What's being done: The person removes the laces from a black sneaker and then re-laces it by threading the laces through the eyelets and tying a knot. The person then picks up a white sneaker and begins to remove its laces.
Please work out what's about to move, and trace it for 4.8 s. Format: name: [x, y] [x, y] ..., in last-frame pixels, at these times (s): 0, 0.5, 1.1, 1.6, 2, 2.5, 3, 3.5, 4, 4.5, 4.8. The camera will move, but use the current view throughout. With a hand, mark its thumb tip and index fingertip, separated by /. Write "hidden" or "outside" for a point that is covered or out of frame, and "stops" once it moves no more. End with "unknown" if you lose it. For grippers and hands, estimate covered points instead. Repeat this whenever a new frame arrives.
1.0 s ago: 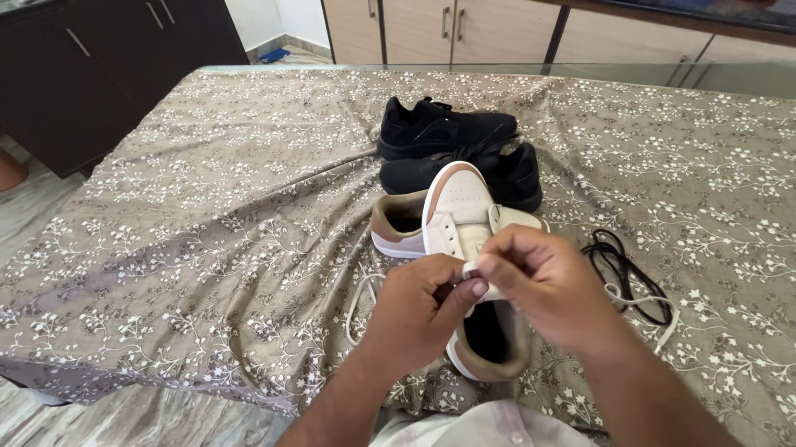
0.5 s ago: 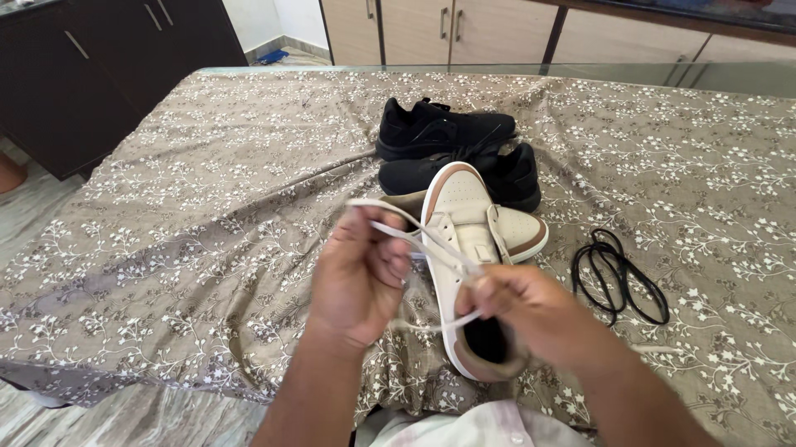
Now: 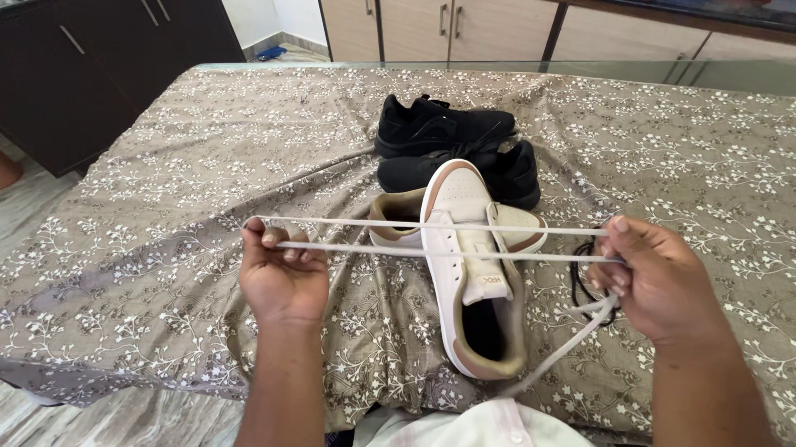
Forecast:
white shoelace: [448, 241] [455, 253] [460, 248] [511, 253] [465, 262] [481, 254] [490, 304] [548, 323] [571, 334] [555, 338] [553, 338]
left hand: [239, 228]/[254, 228] [237, 253]/[254, 249] [228, 254]/[248, 247] [320, 230]/[347, 231] [316, 335]/[335, 364] [521, 364]/[552, 365] [568, 382]/[572, 384] [513, 325]/[538, 329] [561, 375]/[573, 328] [491, 293]/[488, 288] [459, 235]/[432, 229]
right hand: [621, 219]/[611, 256] [650, 216]/[639, 253] [659, 234]/[649, 245] [724, 268]/[729, 282] [738, 272]/[729, 291] [646, 225]/[653, 205] [617, 263]/[591, 293] [609, 285]/[571, 325] [601, 270]/[588, 283] [551, 250]/[533, 229] [496, 210]/[487, 203]

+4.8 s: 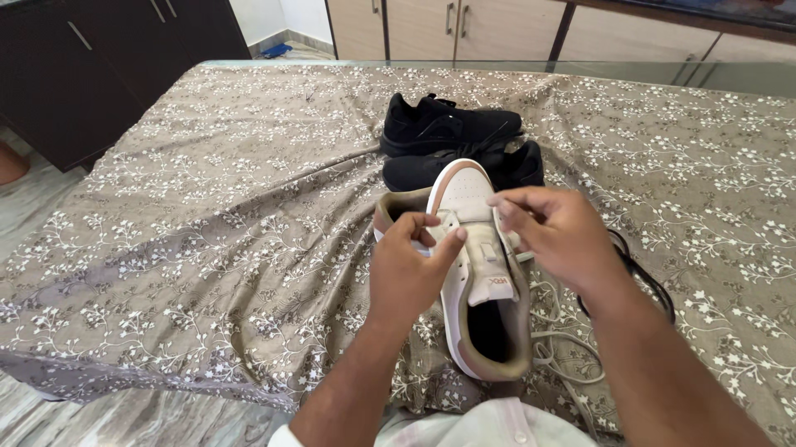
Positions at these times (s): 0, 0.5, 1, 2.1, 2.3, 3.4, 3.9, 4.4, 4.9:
white shoelace: [557, 338] [534, 342] [533, 350] [448, 227] [448, 226] [468, 228] [483, 234] [532, 306] [576, 268]
left hand: [463, 233]/[437, 227] [455, 236]/[431, 230] [432, 230]/[435, 228] [439, 232]/[433, 230] [447, 235]/[434, 229] [422, 216]/[427, 220] [355, 210]/[358, 206] [437, 238]/[427, 234] [418, 223]/[429, 237]
right hand: [501, 208]/[491, 202] [463, 216]/[462, 205] [456, 230]/[461, 223] [447, 227]/[451, 222] [448, 230]/[450, 222] [457, 231]/[462, 201] [495, 211]/[495, 195] [511, 266]/[502, 277] [596, 190]/[605, 190]

